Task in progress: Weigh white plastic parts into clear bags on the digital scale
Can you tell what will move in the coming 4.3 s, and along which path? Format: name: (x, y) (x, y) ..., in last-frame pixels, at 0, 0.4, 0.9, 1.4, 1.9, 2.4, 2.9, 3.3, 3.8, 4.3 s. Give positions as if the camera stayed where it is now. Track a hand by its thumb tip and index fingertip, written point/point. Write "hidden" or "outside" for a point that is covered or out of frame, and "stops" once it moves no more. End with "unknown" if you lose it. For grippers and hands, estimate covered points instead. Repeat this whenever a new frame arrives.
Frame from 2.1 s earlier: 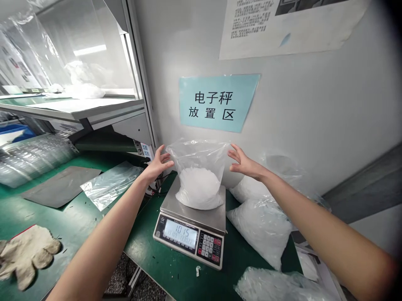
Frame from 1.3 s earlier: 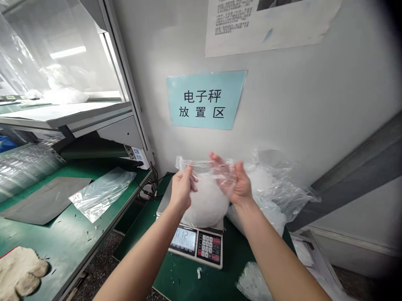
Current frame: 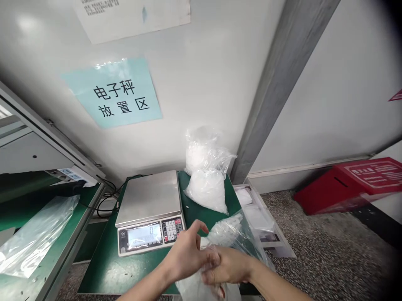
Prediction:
large clear bag of white plastic parts: (204, 283) (201, 266) (211, 282) (203, 277) (202, 275) (201, 273) (202, 278) (201, 280) (205, 271) (202, 278)
right hand: (207, 286)/(212, 284) (202, 241)/(202, 257) (215, 257)/(196, 251) (210, 241)/(193, 223) (204, 256)/(195, 242) (212, 252)/(205, 256) (194, 258)/(195, 255) (198, 254)/(200, 260) (199, 254)/(196, 261) (209, 245)/(202, 239)

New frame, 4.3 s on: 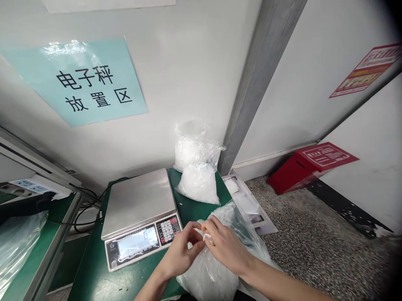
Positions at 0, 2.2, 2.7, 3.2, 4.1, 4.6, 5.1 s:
large clear bag of white plastic parts: (209, 272) hidden hidden (197, 190) stops
open clear bag of white plastic parts: (192, 149) (191, 144) (156, 127) (130, 147) (125, 180) (112, 186) (111, 185)
knotted clear bag of white plastic parts: (199, 182) (200, 169) (197, 163) (190, 156) (179, 157) stops
left hand: (203, 239)/(205, 232) (183, 128)/(185, 134) (132, 99)/(138, 107) (102, 118)/(110, 128) (112, 155)/(116, 162) (110, 160)/(107, 163) (107, 168)/(90, 148)
right hand: (212, 237)/(205, 233) (206, 150)/(206, 153) (197, 135)/(197, 139) (186, 128)/(189, 130) (191, 170)/(201, 174) (186, 168)/(195, 162) (131, 167)/(137, 148)

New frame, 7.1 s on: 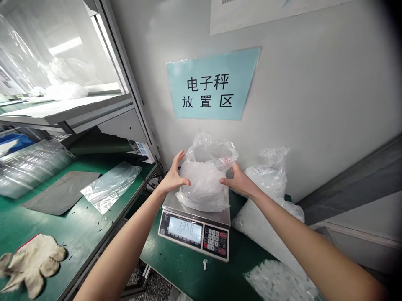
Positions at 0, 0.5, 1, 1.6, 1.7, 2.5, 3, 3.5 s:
partly filled clear bag of small white parts: (276, 283) (276, 283) (276, 283) (276, 283) (276, 283) (276, 283) (276, 283) outside
left hand: (189, 184)/(183, 150) (185, 183)/(179, 151) (185, 180)/(179, 148) (198, 149)/(198, 139) (196, 154)/(196, 139) (182, 146)/(177, 138) (177, 155)/(169, 136) (211, 180)/(188, 138)
right hand: (218, 177)/(223, 158) (223, 181)/(230, 159) (227, 183)/(232, 161) (268, 132)/(256, 134) (257, 120)/(247, 125) (313, 193)/(314, 195) outside outside

